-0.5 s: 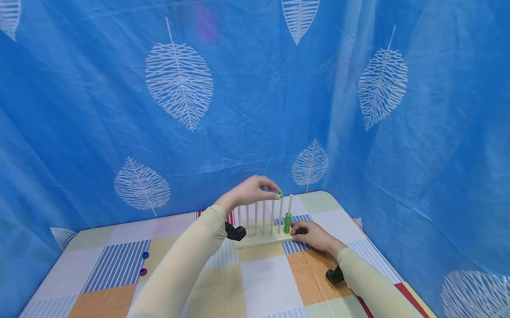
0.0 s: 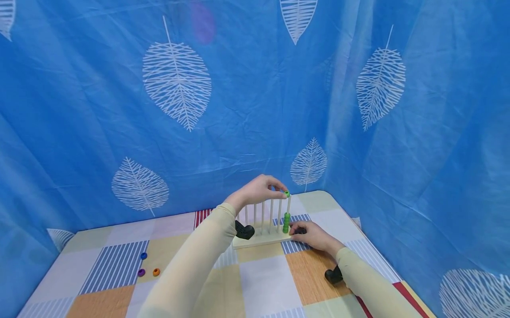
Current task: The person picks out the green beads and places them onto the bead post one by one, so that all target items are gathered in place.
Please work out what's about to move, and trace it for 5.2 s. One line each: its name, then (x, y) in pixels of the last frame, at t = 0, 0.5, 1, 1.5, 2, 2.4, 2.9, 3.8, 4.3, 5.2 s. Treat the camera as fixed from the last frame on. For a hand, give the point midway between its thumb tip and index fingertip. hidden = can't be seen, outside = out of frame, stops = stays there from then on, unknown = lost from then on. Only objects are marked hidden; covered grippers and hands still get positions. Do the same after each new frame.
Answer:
green bead: (286, 193) (289, 192) (290, 192) (287, 211) stops
left hand: (289, 195) (291, 194) (292, 194) (294, 195) (284, 186) (264, 181) (243, 187) (206, 219) (194, 237) (184, 269)

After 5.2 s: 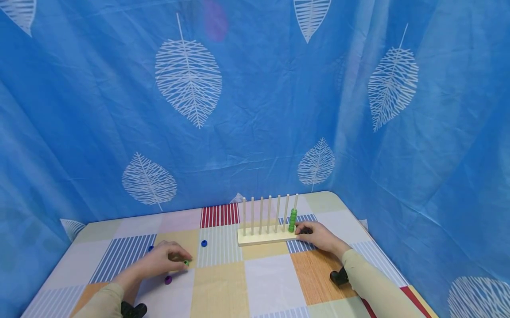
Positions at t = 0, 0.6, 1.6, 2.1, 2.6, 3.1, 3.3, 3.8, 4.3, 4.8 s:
green bead: (186, 263) (186, 263) (186, 263) (186, 264) (186, 264) (186, 259) (186, 251) (191, 236) (202, 221) (219, 211)
left hand: (191, 265) (189, 266) (187, 266) (187, 267) (187, 266) (188, 262) (188, 254) (193, 239) (203, 224) (221, 213)

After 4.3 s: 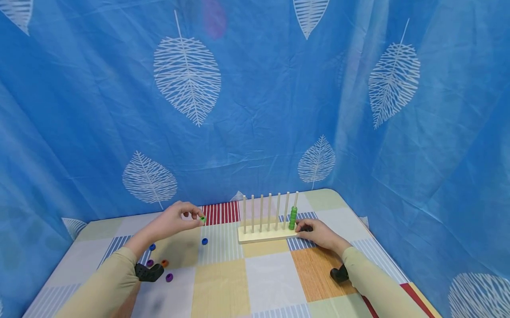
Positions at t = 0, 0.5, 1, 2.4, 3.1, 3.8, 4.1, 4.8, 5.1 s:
green bead: (202, 219) (219, 209) (232, 200) (268, 190) (281, 190) (292, 190) (295, 189) stops
left hand: (204, 223) (221, 211) (234, 202) (270, 193) (283, 192) (295, 192) (297, 191) stops

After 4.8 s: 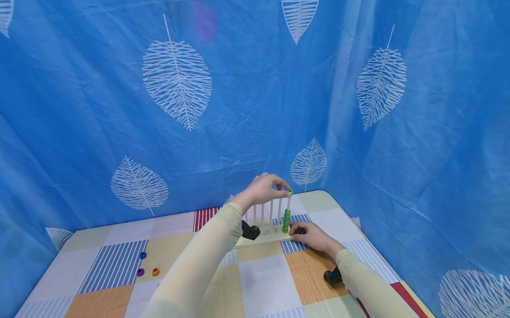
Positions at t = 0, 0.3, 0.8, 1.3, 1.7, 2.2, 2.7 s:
green bead: (290, 192) (290, 193) (291, 193) (288, 208) stops
left hand: (292, 194) (293, 194) (293, 196) (291, 194) (287, 188) (277, 184) (255, 191)

